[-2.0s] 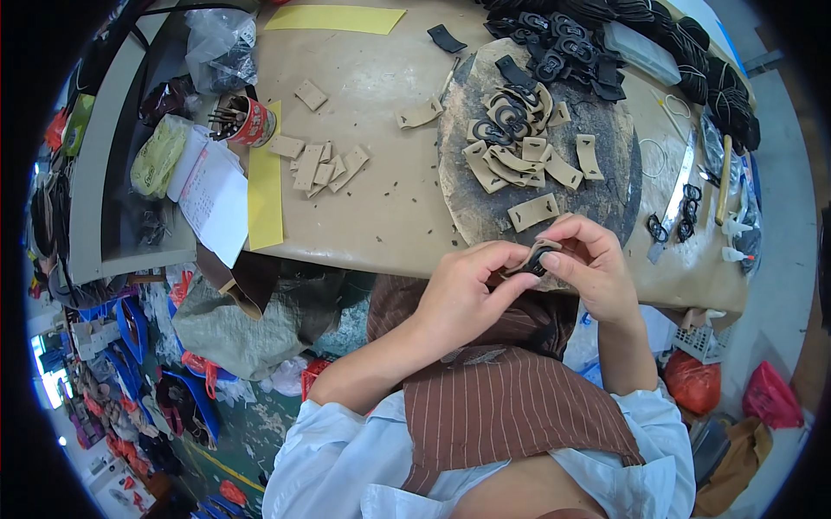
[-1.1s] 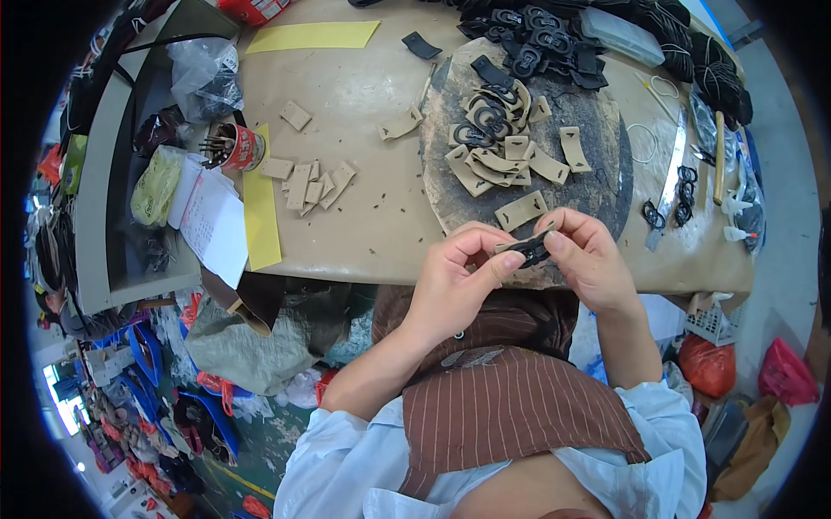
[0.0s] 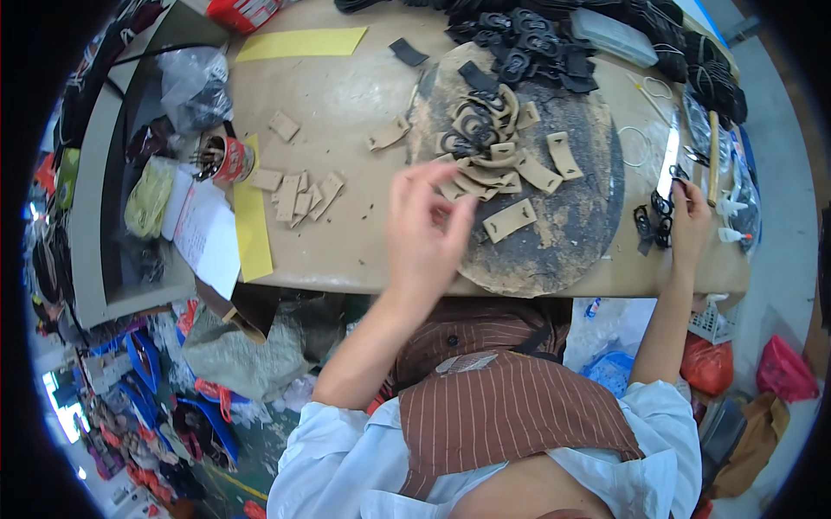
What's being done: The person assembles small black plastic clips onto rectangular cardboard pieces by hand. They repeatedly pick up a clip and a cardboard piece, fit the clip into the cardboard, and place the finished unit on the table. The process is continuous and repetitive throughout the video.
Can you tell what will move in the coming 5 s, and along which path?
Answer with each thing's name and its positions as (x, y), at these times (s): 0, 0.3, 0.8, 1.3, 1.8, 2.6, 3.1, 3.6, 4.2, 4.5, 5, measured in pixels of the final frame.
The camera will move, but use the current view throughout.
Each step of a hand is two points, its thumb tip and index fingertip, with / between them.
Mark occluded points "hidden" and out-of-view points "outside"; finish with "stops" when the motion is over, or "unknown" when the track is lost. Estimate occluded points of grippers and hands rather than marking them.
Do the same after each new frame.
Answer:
black plastic clip: (679, 179) (546, 241) (502, 290) (491, 281) (498, 325) (545, 303) (531, 313) (531, 297) (521, 284) stops
tan cardboard piece: (283, 126) (283, 126) (283, 126) (283, 126) (283, 126) (301, 93) (503, 244) (520, 239) (518, 252) (516, 256) (519, 272)
left hand: (473, 199)/(458, 170) (538, 258)/(543, 233) (499, 278)/(506, 271) (494, 270)/(478, 216) (498, 304)/(501, 249) (307, 104)/(309, 94) (488, 256)/(505, 234) (497, 262)/(510, 233) (504, 277)/(522, 258) (502, 276)/(518, 266) (518, 294)/(516, 266)
right hand: (675, 186)/(677, 178) (567, 230)/(561, 208) (524, 311)/(514, 280) (517, 295)/(512, 268) (524, 339)/(501, 301) (569, 318)/(562, 259) (553, 319)/(567, 304) (555, 301)/(565, 285) (537, 282)/(538, 262) (535, 288)/(543, 263) (531, 288)/(522, 243)

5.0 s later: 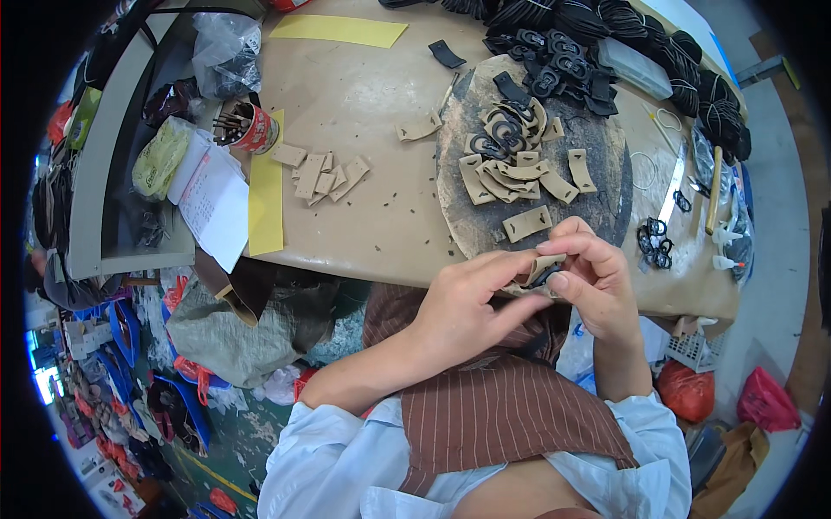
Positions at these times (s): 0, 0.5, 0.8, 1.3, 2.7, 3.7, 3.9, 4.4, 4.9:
black plastic clip: (545, 276) (540, 286) (541, 290) (551, 282) (557, 230) hidden hidden hidden hidden
tan cardboard piece: (543, 267) (544, 276) (543, 281) (556, 271) (536, 221) (421, 150) stops
black plastic clip: hidden hidden hidden hidden (676, 226) (514, 305) (508, 320) (520, 316) (545, 298)
left hand: (536, 290)/(536, 263) (528, 300)/(542, 270) (521, 306)/(532, 278) (536, 297)/(545, 271) (539, 209)/(539, 201) (506, 290)/(520, 283) (506, 298)/(518, 294) (507, 310)/(510, 244) (334, 184)/(346, 151)
right hand: (550, 285)/(546, 242) (558, 290)/(561, 268) (557, 277)/(550, 269) (569, 277)/(568, 261) (590, 229)/(585, 212) (534, 318)/(518, 286) (523, 330)/(516, 309) (528, 334)/(516, 295) (555, 320)/(562, 302)

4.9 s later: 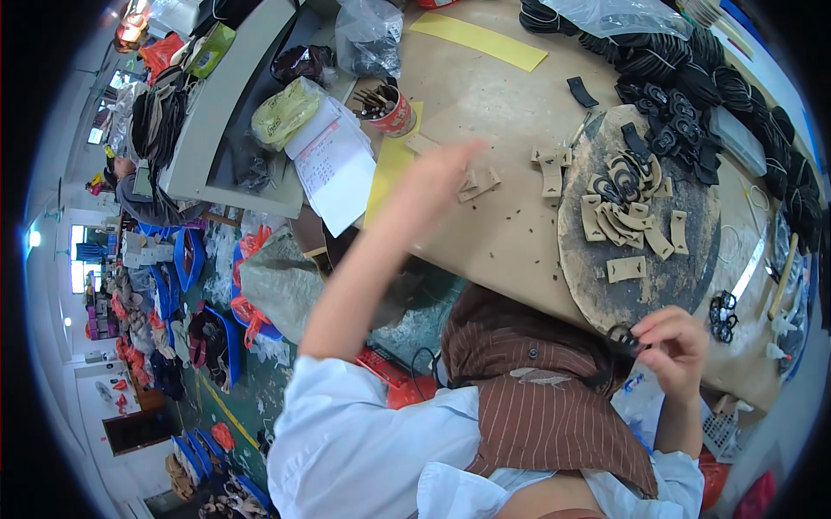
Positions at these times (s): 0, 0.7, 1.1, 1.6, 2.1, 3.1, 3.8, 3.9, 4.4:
black plastic clip: (628, 339) (635, 336) (636, 331) (641, 329) (644, 314) (631, 312) (643, 297) (646, 308) (633, 347)
tan cardboard piece: (422, 145) (435, 152) (635, 264) (644, 284) (647, 294) (616, 308) (645, 287) (648, 297) (628, 343)
left hand: (467, 184)/(485, 157) (428, 166)/(434, 156) (618, 286)/(631, 269) (618, 300)/(634, 285) (621, 313)/(637, 298) (613, 316)/(629, 268) (629, 297)/(628, 275) (628, 305)/(629, 288) (604, 359)/(607, 343)
right hand: (632, 360)/(642, 346) (639, 350)/(654, 330) (640, 347)/(659, 334) (649, 342)/(662, 330) (647, 325)/(658, 311) (639, 311)/(636, 291) (654, 303)/(658, 287) (651, 318)/(656, 300) (639, 354)/(649, 326)

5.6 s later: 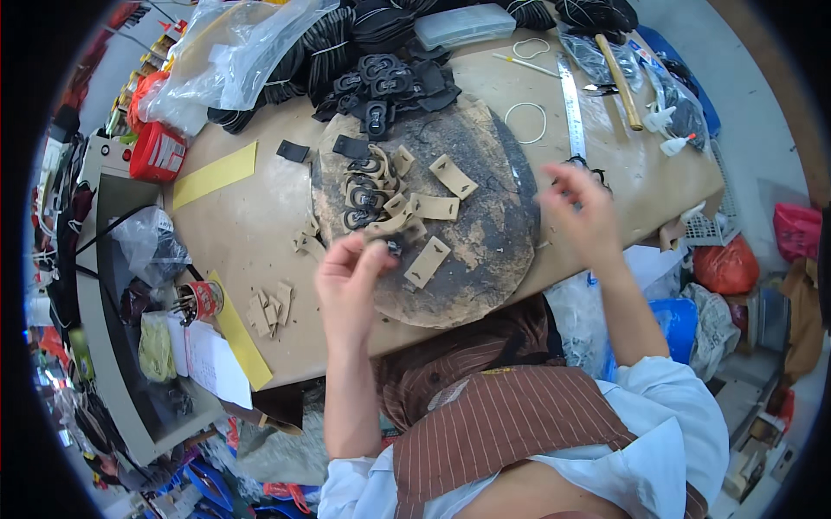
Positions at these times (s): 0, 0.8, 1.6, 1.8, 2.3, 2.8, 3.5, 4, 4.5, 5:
black plastic clip: (578, 169) (471, 262) (455, 322) (478, 338) (454, 345) (465, 324) (452, 324) (444, 305) (447, 313) (437, 302)
tan cardboard piece: (258, 315) (258, 315) (258, 315) (258, 315) (258, 315) (255, 304) (414, 291) (421, 298) (432, 313) (422, 299)
left hand: (383, 251)/(369, 235) (479, 285)/(461, 234) (442, 319)/(429, 290) (454, 349)/(436, 292) (451, 348)/(447, 309) (270, 308)/(258, 305) (411, 315)/(419, 283) (422, 311)/(438, 290) (434, 328)/(425, 293) (419, 312)/(409, 293)
right hand: (543, 201)/(548, 176) (495, 250)/(485, 238) (452, 341)/(453, 318) (479, 362)/(456, 337) (468, 368)/(462, 356) (476, 336)/(467, 311) (465, 327)/(455, 319) (447, 311)/(442, 286) (450, 318)/(431, 301) (447, 306)/(435, 283)

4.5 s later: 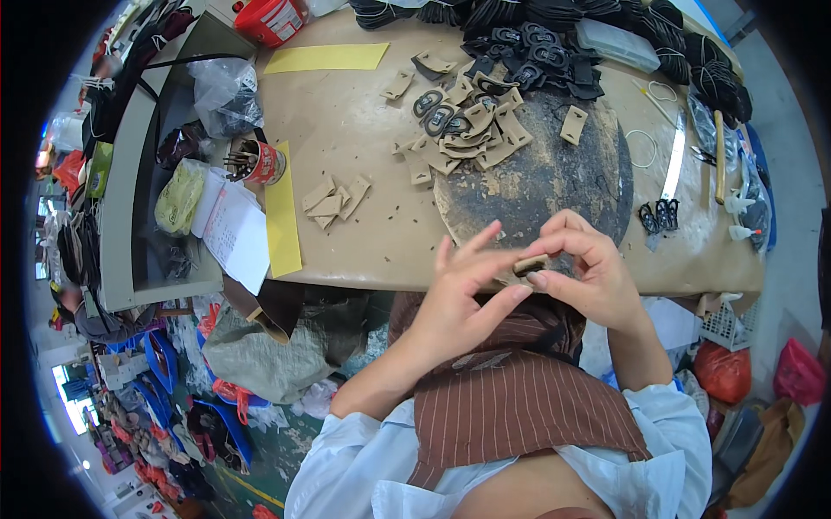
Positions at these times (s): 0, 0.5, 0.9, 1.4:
black plastic clip: (531, 271) (528, 256) (529, 236) (528, 235)
tan cardboard piece: (528, 262) (526, 244) (526, 224) (526, 222)
left hand: (513, 281)/(519, 244) (511, 258)/(506, 236) (511, 238)/(509, 230) (505, 231)/(511, 240)
right hand: (537, 275)/(528, 251) (541, 263)/(535, 238) (550, 232)/(545, 223) (549, 224)/(548, 240)

